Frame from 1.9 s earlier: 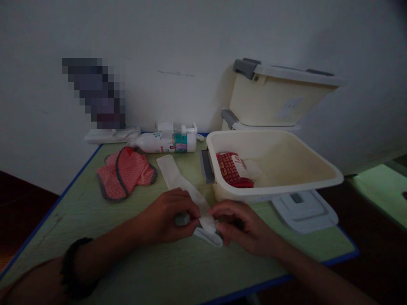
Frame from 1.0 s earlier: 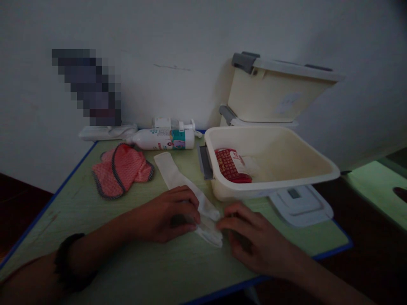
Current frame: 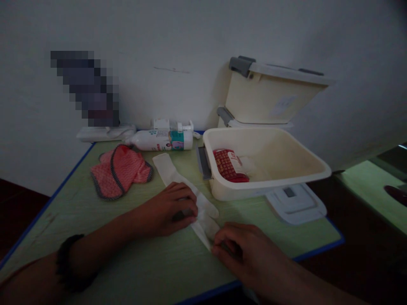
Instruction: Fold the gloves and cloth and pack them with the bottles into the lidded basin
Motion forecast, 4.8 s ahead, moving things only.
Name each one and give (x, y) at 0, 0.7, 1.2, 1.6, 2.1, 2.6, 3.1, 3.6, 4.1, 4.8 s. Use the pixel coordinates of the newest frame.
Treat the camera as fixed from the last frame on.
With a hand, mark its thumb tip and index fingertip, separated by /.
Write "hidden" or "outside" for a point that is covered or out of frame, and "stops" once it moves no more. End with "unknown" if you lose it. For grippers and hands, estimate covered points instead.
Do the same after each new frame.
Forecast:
left hand: (194, 218)/(197, 219) (194, 215)/(196, 206) (192, 210)/(202, 204) (193, 215)/(206, 211) (202, 212)/(207, 202) (194, 195)/(195, 197) (194, 196)/(196, 197) (195, 200)/(195, 201) (193, 199)/(194, 201) (192, 196)/(192, 196)
right hand: (217, 250)/(217, 258) (210, 253)/(221, 261) (213, 247)/(221, 257) (218, 223)/(213, 215) (224, 214)/(215, 211) (222, 213)/(211, 204) (217, 226)/(215, 233) (214, 226)/(218, 239) (221, 214)/(208, 210) (218, 214)/(211, 214)

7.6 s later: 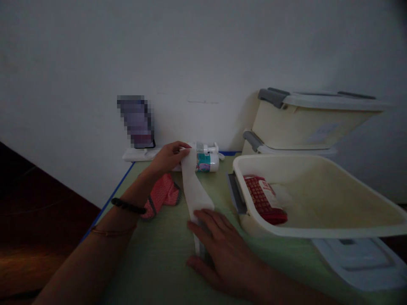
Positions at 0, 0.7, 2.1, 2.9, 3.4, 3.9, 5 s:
white rubber glove: (198, 202) (196, 197) (200, 224) (201, 229) (201, 239) (202, 243) (201, 243)
left hand: (190, 152)/(191, 152) (190, 149)/(186, 144) (198, 152)/(194, 139) (203, 170)/(198, 160) (196, 198)/(194, 191) (199, 211)/(200, 209) (196, 203)/(199, 193)
right hand: (188, 263)/(187, 225) (194, 244)/(193, 214) (197, 241)/(193, 231) (218, 251)/(209, 239) (211, 231)/(207, 209) (213, 238)/(206, 211) (212, 239)/(202, 228)

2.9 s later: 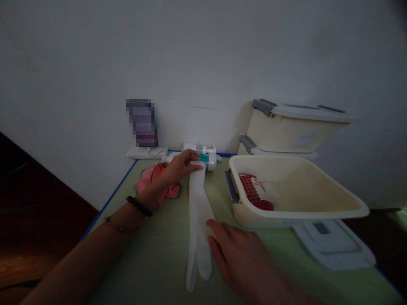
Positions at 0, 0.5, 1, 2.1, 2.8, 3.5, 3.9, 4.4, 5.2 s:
white rubber glove: (200, 219) (200, 226) (200, 230) (199, 231) (199, 231) (199, 230) (200, 231) (199, 233) (199, 221)
left hand: (202, 168)/(199, 159) (196, 192)/(195, 186) (198, 204)/(199, 202) (195, 197)/(198, 188) (197, 200)/(199, 183) (194, 194)/(199, 193) (194, 195)/(199, 191) (192, 199)/(199, 194) (193, 193)/(198, 190)
right hand: (215, 236)/(207, 228) (209, 220)/(205, 201) (210, 227)/(205, 204) (210, 227)/(201, 219) (210, 227)/(203, 209) (206, 219)/(198, 214) (204, 215)/(199, 212) (213, 229)/(206, 224) (214, 224)/(203, 222)

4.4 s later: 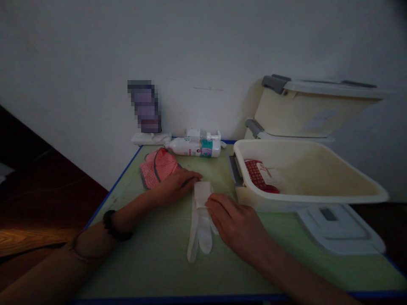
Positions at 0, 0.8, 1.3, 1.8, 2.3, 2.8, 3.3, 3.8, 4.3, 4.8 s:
white rubber glove: (201, 213) (201, 203) (201, 204) (202, 206) (202, 207) (201, 207) (200, 197) stops
left hand: (194, 183)/(201, 179) (196, 177)/(201, 175) (194, 182)/(198, 180) (194, 184)/(201, 184) (199, 189)/(199, 182) (198, 182)/(196, 182) (199, 181)/(196, 173) (197, 195)/(195, 186) (194, 196)/(196, 192) (192, 192)/(194, 190)
right hand: (214, 210)/(207, 206) (215, 207)/(205, 204) (214, 217)/(203, 215) (209, 229)/(202, 230) (205, 231)/(198, 223) (208, 212)/(201, 199) (206, 194)/(213, 170) (206, 194)/(206, 189) (210, 199)/(203, 193) (214, 194)/(203, 187)

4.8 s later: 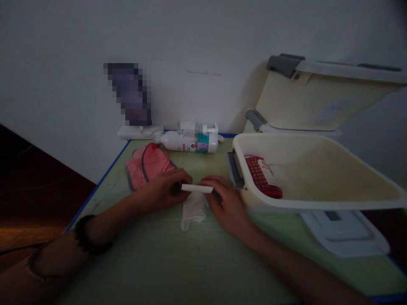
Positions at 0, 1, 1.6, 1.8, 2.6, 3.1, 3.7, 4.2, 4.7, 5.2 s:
white rubber glove: (196, 201) (198, 208) (199, 207) (198, 208) (197, 208) (193, 211) (201, 200) (202, 196) stops
left hand: (186, 193)/(188, 190) (188, 217)/(190, 215) (198, 223)/(190, 211) (198, 215)/(190, 211) (193, 196)/(193, 193) (191, 202)/(187, 197) (197, 197)/(200, 192) (191, 193)/(191, 173) (192, 199)/(195, 187) (194, 194)/(196, 182)
right hand: (210, 195)/(197, 188) (224, 215)/(195, 199) (206, 215)/(200, 205) (208, 214)/(200, 206) (208, 209)/(201, 199) (206, 211)/(198, 194) (204, 200)/(204, 196) (209, 194)/(213, 178) (210, 198)/(201, 193) (202, 202)/(202, 186)

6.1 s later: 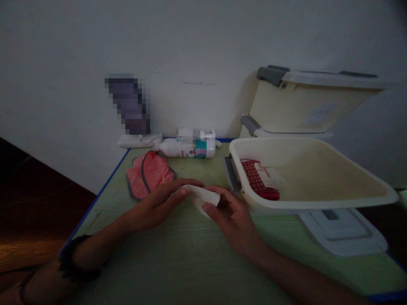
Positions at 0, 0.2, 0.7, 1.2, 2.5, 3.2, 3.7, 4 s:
white rubber glove: (202, 199) (201, 202) (202, 199) (204, 198) (208, 194) (197, 202) (190, 203) (191, 213)
left hand: (189, 190)/(201, 185) (184, 181)/(196, 184) (186, 189)/(186, 182) (185, 188)/(191, 180) (192, 196)/(187, 170) (195, 197)/(198, 199) (189, 184)/(191, 188) (195, 197)/(198, 197)
right hand: (205, 206)/(204, 192) (205, 207)/(203, 192) (207, 208)/(206, 190) (208, 207)/(207, 189) (208, 204)/(214, 176) (208, 201)/(208, 177) (203, 211)/(206, 183) (207, 202)/(202, 204)

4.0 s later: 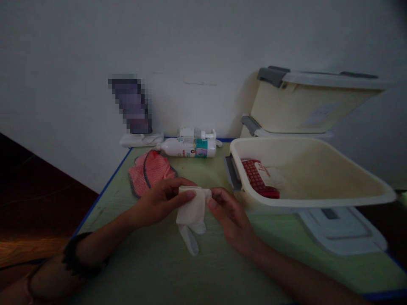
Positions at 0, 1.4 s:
white rubber glove: (192, 210) (200, 221)
left hand: (196, 195)/(199, 196) (196, 205)/(198, 207)

